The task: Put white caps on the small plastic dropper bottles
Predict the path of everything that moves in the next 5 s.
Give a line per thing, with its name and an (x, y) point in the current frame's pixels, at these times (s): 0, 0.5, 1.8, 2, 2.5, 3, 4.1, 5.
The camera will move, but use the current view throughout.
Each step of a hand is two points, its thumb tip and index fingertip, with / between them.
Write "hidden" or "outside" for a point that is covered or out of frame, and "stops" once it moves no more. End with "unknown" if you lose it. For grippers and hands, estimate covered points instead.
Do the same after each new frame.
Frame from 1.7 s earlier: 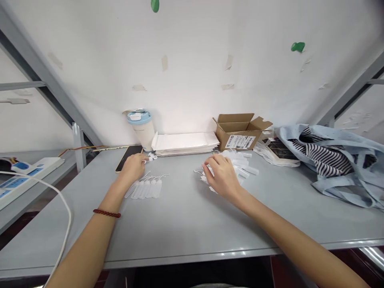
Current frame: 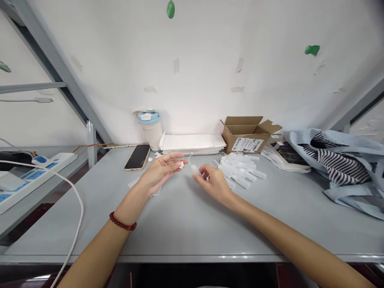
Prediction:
small translucent dropper bottle: (196, 170) (193, 175) (196, 176) (196, 176) (197, 174) (198, 174) (198, 175) (202, 177)
small white cap: (181, 166) (190, 167) (191, 170) (190, 170) (190, 172) (192, 172) (191, 173) (195, 177)
left hand: (181, 163)/(183, 157) (191, 167)/(187, 159) (192, 166)/(189, 163) (192, 166)/(189, 165) (193, 167)/(190, 178) (194, 175)/(195, 169) (195, 173)/(195, 179) (200, 178)/(200, 180)
right hand: (195, 176)/(200, 177) (193, 181)/(197, 179) (194, 179)/(197, 178) (195, 179)/(198, 177) (200, 177)/(199, 178) (200, 176)/(200, 176) (198, 178)/(199, 175) (205, 166)/(206, 180)

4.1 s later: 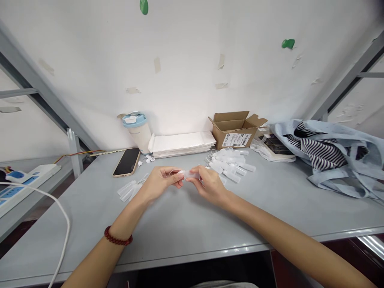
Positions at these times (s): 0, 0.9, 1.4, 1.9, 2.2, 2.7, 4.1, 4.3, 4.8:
small translucent dropper bottle: (189, 174) (193, 176) (191, 172) (190, 172) (190, 172) (191, 172) (195, 168) stops
left hand: (185, 173)/(186, 179) (190, 177)/(191, 179) (185, 169)/(183, 182) (186, 171)/(184, 180) (184, 169)/(185, 178) (186, 172)/(185, 181) (141, 165)/(144, 162) (142, 165)/(145, 164) (146, 161)/(145, 158)
right hand: (189, 177)/(190, 174) (195, 165)/(197, 179) (191, 175)/(190, 172) (191, 168)/(190, 177) (191, 173)/(186, 170) (191, 171)/(187, 175) (202, 164)/(202, 163) (198, 169)/(197, 168) (171, 196)/(172, 196)

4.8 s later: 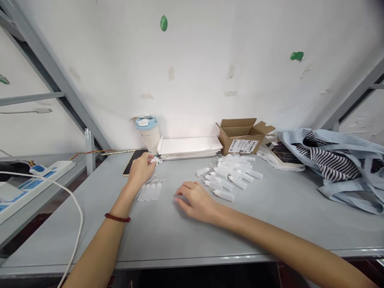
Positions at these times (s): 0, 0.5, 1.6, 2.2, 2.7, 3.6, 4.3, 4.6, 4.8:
small translucent dropper bottle: (157, 192) (155, 191) (208, 173) (205, 177) (206, 181) (209, 181) stops
small white cap: (152, 160) (152, 159) (189, 173) (192, 179) stops
left hand: (154, 162)/(153, 159) (155, 159)/(154, 158) (190, 173)/(194, 171) (195, 180)/(196, 177) (195, 183)/(198, 181) (197, 184)/(199, 182) (199, 182)/(198, 176) (198, 183)/(198, 182) (198, 180)/(198, 181)
right hand: (177, 198)/(177, 198) (156, 190)/(162, 193) (205, 172)/(202, 180) (202, 173)/(207, 186) (201, 177)/(199, 187) (201, 175)/(206, 186) stops

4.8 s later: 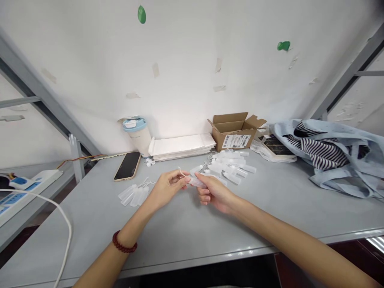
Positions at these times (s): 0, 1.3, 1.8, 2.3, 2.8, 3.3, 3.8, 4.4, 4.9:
small translucent dropper bottle: (197, 182) (193, 179) (194, 179) (194, 181) (195, 181) (194, 183) (194, 179) (218, 160) (210, 169)
left hand: (191, 180)/(191, 180) (188, 175)/(184, 190) (190, 180)/(190, 183) (190, 181)/(185, 196) (193, 184)/(191, 191) (193, 187)/(182, 200) (188, 182)/(187, 181) (144, 167)/(152, 162) (146, 165)/(149, 160)
right hand: (195, 172)/(201, 186) (192, 178)/(191, 181) (194, 171)/(203, 185) (194, 175)/(194, 185) (194, 173)/(202, 184) (193, 176)/(199, 187) (196, 171)/(199, 182) (214, 157)/(213, 154) (206, 167)/(203, 167)

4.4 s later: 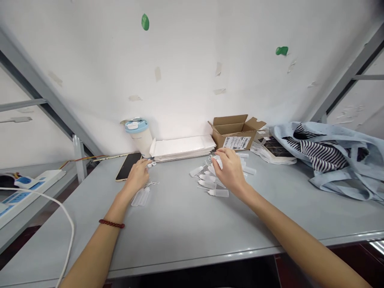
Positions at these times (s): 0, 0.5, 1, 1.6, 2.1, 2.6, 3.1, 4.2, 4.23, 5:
small translucent dropper bottle: (218, 162) (210, 170) hidden hidden hidden hidden hidden hidden hidden hidden
small translucent dropper bottle: (145, 196) (145, 196) (145, 196) (144, 196) (145, 194) (185, 184) (201, 178) (201, 183) stops
small white cap: hidden hidden (151, 167) (154, 168) (152, 168) (176, 174) (190, 176) (193, 181) stops
left hand: (145, 168)/(153, 162) (147, 166)/(151, 161) (151, 170)/(152, 170) (154, 171)/(155, 171) (153, 170)/(154, 171) (176, 174)/(179, 174) (191, 177)/(193, 175) (192, 183)/(197, 182) stops
right hand: (214, 158)/(213, 155) (206, 168)/(204, 168) (187, 193)/(185, 194) (145, 193)/(152, 199) (148, 194)/(154, 201) (189, 185)/(191, 191) (202, 174)/(198, 183) (200, 174)/(207, 186) stops

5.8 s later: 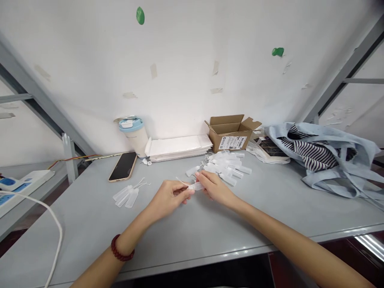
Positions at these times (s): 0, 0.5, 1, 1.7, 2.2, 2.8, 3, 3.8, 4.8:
small translucent dropper bottle: (197, 186) (196, 182) (197, 184) (198, 184) (197, 176) (214, 165) (209, 169) hidden hidden
small translucent dropper bottle: (131, 198) (131, 198) (131, 198) (131, 198) (131, 198) (131, 198) (131, 198) (131, 198) (144, 194)
small white cap: (190, 187) (190, 184) (191, 185) (191, 186) (188, 179) hidden hidden hidden hidden
small white cap: hidden hidden hidden hidden hidden hidden hidden (155, 166) (142, 158)
left hand: (194, 190)/(192, 199) (193, 184)/(192, 197) (191, 189)/(188, 199) (192, 190)/(189, 198) (185, 182)/(186, 179) (145, 166)/(152, 163) (148, 167)/(155, 163) (156, 168)/(155, 168) (147, 160)/(142, 158)
right hand: (195, 172)/(201, 185) (196, 175)/(196, 180) (194, 176)/(198, 183) (196, 174)/(199, 183) (200, 167)/(205, 175) (210, 163)/(212, 160) (206, 167)/(207, 165) (167, 202)/(169, 202) (144, 199)/(151, 202)

